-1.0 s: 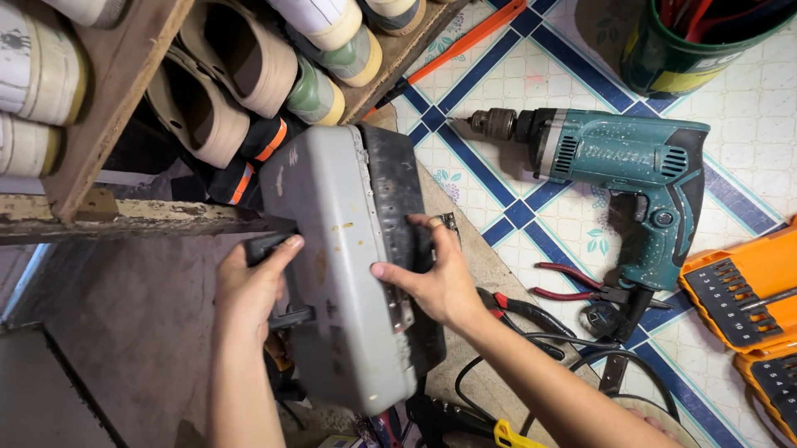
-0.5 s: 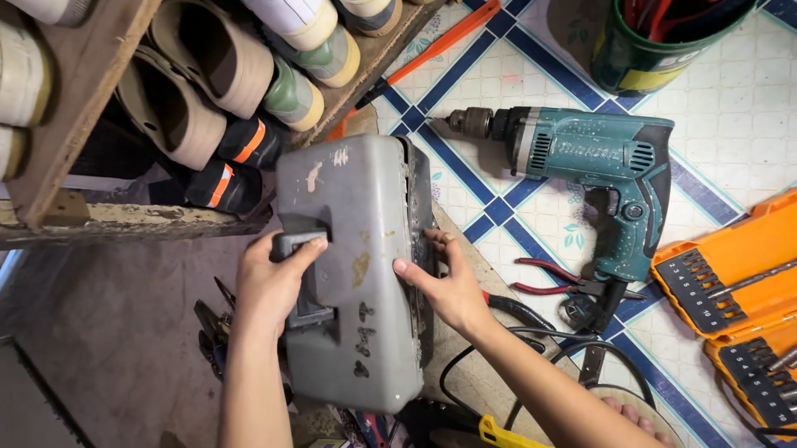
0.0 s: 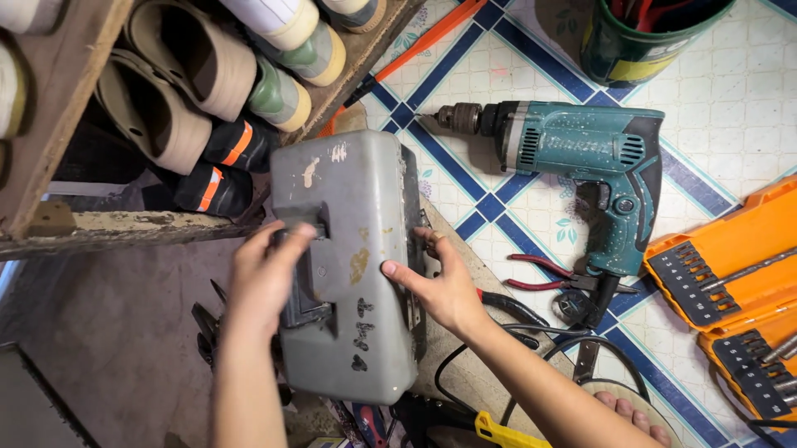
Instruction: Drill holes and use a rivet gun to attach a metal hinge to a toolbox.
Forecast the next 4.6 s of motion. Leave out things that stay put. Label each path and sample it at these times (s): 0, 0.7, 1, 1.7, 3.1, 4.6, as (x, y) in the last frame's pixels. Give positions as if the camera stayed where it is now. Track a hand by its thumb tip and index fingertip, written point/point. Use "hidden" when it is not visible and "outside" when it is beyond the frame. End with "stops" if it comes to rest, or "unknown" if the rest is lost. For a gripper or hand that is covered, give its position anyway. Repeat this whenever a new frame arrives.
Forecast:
gray and black toolbox: (346, 264) (346, 262) (342, 267) (343, 259) (363, 288) (402, 281)
shiny silver metal hinge: (411, 309) hidden hidden hidden (374, 333) (420, 316)
left hand: (298, 229)/(288, 226) (280, 269)/(302, 261) (276, 278)/(289, 266) (294, 265)/(304, 255) (354, 386)/(364, 361) (327, 305)/(344, 290)
right hand: (388, 268)/(420, 231) (359, 293)/(409, 226) (352, 297)/(400, 230) (358, 279)/(397, 217) (385, 302)/(414, 218) (436, 308)/(451, 212)

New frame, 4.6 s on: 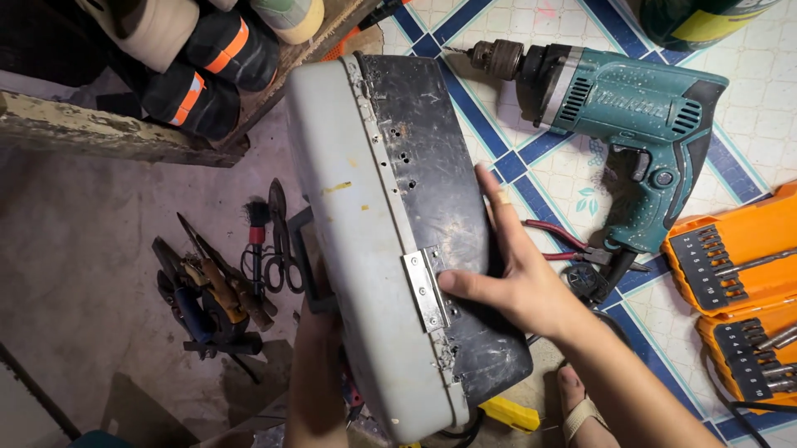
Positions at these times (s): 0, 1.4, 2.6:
gray and black toolbox: (401, 246) (374, 257) (363, 264)
shiny silver metal hinge: (426, 290) (456, 288) (436, 312)
left hand: (311, 264)/(330, 249) (277, 282)/(294, 266) (312, 283)/(301, 282)
right hand: (448, 283)/(473, 175) (450, 307)/(455, 269) (441, 299)/(444, 285)

